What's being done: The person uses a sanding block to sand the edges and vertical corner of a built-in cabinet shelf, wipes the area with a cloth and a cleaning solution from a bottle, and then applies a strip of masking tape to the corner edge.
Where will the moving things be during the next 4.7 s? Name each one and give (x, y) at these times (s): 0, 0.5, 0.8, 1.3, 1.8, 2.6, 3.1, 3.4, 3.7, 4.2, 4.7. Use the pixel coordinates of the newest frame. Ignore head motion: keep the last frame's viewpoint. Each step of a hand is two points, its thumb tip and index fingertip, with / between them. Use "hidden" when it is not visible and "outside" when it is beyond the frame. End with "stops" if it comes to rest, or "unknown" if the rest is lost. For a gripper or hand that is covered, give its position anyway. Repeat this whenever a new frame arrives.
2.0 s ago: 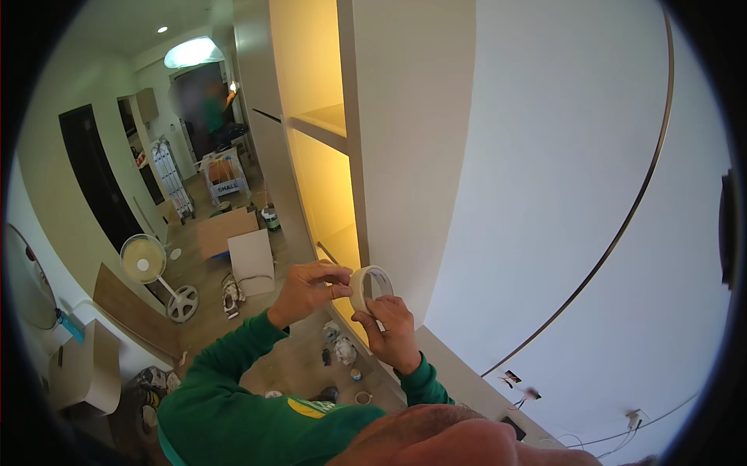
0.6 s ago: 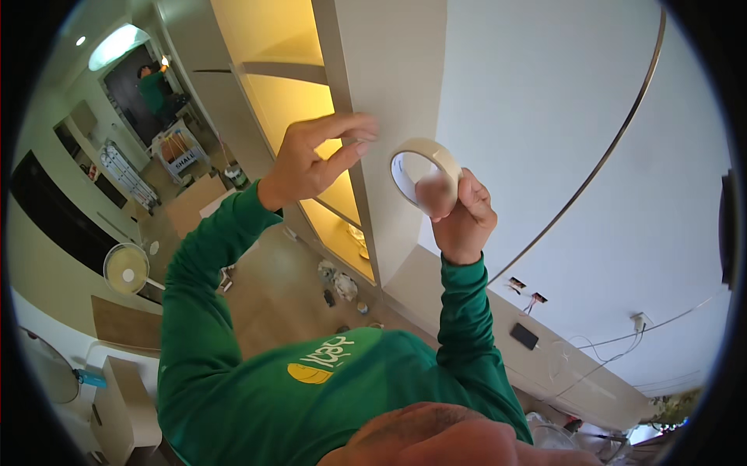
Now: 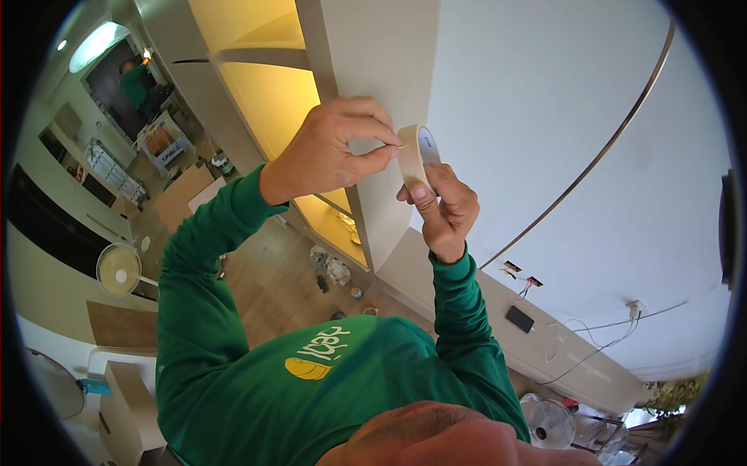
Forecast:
roll of beige masking tape: (418, 161) (392, 171) (390, 170) (374, 184) (358, 205) (239, 341) stops
torn strip of masking tape: hidden hidden hidden hidden hidden (278, 84) (239, 250) (267, 364) (346, 428) (348, 429) (279, 406)
left hand: (385, 151)/(393, 145) (349, 178)/(347, 172) (355, 174)/(358, 153) (344, 172)/(341, 171) (343, 173)/(340, 167) outside (200, 202)/(204, 205) (261, 380)/(259, 378) (327, 429)/(327, 428) (331, 435)/(329, 433) (263, 398)/(264, 397)
right hand: (409, 188)/(407, 173) (370, 200)/(371, 184) (366, 201)/(370, 183) (355, 198)/(371, 176) (335, 216)/(358, 187) (341, 218)/(342, 207) (410, 244)/(405, 239) (366, 312)/(366, 312) (355, 309)/(357, 308) (338, 324)/(340, 324) (298, 371)/(300, 371)

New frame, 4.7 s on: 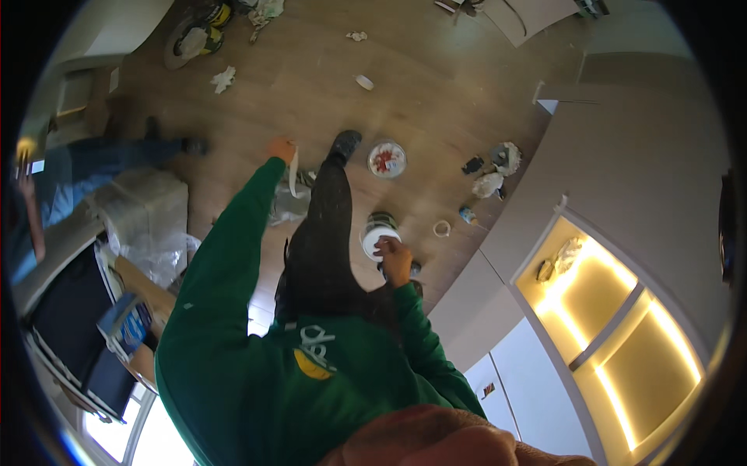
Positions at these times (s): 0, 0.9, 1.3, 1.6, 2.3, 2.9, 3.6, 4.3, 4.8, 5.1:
roll of beige masking tape: (364, 82) (364, 82) (364, 82) (364, 82) (432, 195) outside outside outside outside outside
crumpled grey bag: (289, 200) (284, 185) (300, 45) outside outside outside hidden hidden hidden hidden
left hand: (292, 145)/(293, 143) (314, 169)/(313, 170) (302, 31)/(297, 31) (385, 75)/(379, 69) (418, 192)/(418, 196) (515, 442)/(528, 438) (546, 462)/outside outside outside/(551, 464) outside
right hand: (381, 242)/(379, 239) (335, 202)/(335, 191) (341, 187)/(340, 177) (332, 170)/(334, 159) (408, 236)/(417, 223) (478, 457)/(489, 457) outside/(540, 464) outside outside outside

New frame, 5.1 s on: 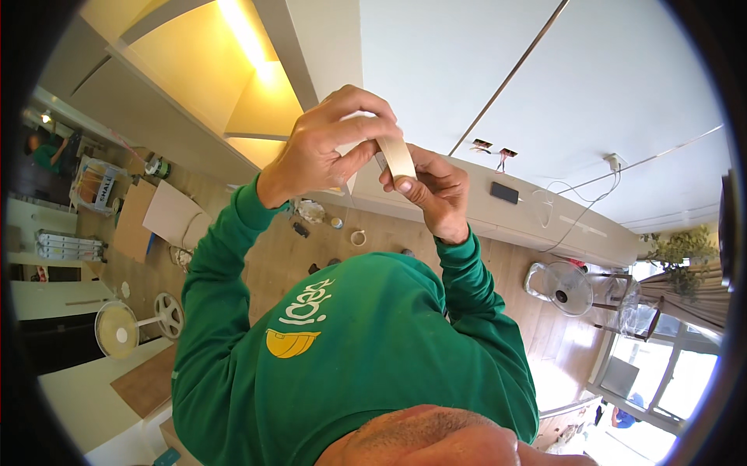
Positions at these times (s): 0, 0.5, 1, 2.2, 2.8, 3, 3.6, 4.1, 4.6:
roll of beige masking tape: (391, 154) (396, 154) (387, 161) (372, 160) (373, 160) (376, 160) (399, 169) (401, 175) (411, 170)
left hand: (374, 140)/(390, 126) (372, 133)/(373, 134) (369, 154)/(380, 145) (349, 164)/(351, 160) (348, 153)/(348, 148) (356, 157)/(360, 152) (387, 182)/(398, 175) (388, 182)/(401, 176) (401, 181)/(418, 172)
right hand: (395, 186)/(391, 148) (389, 190)/(390, 139) (381, 195)/(373, 150) (364, 188)/(354, 146) (370, 198)/(357, 156) (376, 197)/(360, 158) (402, 197)/(383, 168) (409, 192)/(383, 173) (413, 185)/(389, 175)

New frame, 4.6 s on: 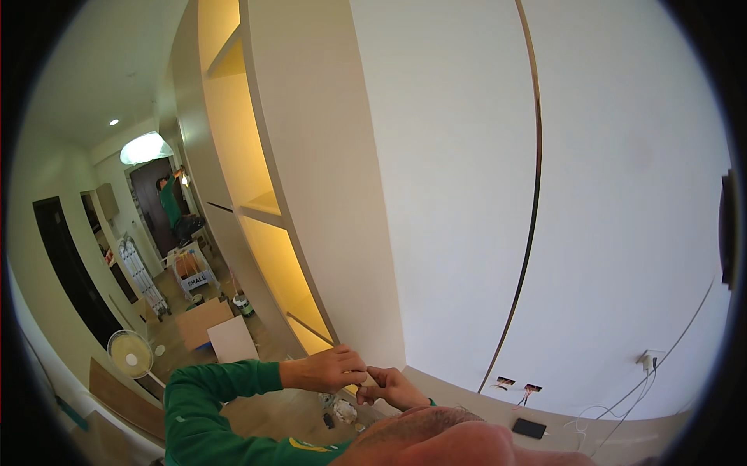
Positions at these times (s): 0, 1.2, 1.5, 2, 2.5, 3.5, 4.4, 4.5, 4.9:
roll of beige masking tape: (368, 380) (381, 380) (377, 384) (378, 391) (380, 387) (370, 367) (385, 397) (384, 397) (397, 401)
left hand: (351, 381)/(361, 378) (364, 381)/(372, 378) (362, 385)/(369, 383) (364, 395)/(368, 390) (362, 388)/(363, 382) (355, 343)/(357, 342) (305, 325)/(308, 325) (305, 325)/(309, 325) (305, 339)/(307, 338)
right hand: (360, 388)/(349, 377) (377, 388)/(365, 381) (373, 393)/(363, 384) (374, 402)/(365, 397) (376, 395)/(367, 390) (359, 379)/(382, 356) (390, 404)/(388, 383) (391, 404)/(390, 382) (398, 403)/(396, 394)

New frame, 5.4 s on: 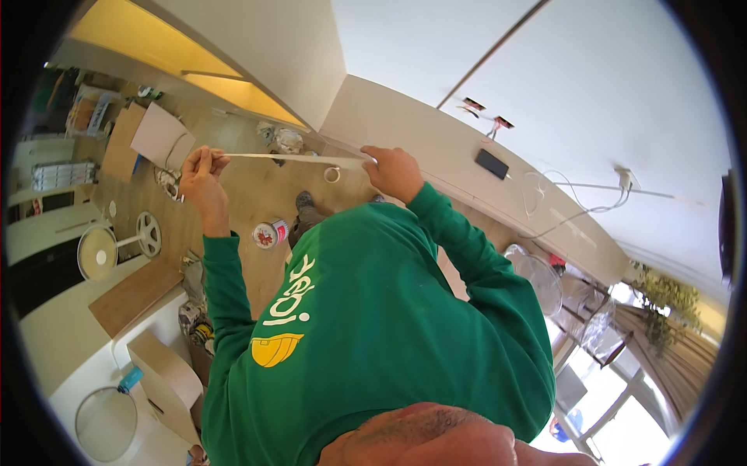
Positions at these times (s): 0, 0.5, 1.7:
roll of beige masking tape: (372, 164) (358, 170) (288, 146)
left hand: (204, 151)/(206, 149) (316, 172)/(321, 160) (266, 180)/(272, 172)
right hand: (366, 165)/(364, 159) (365, 179)/(367, 178) (271, 158)/(275, 165)

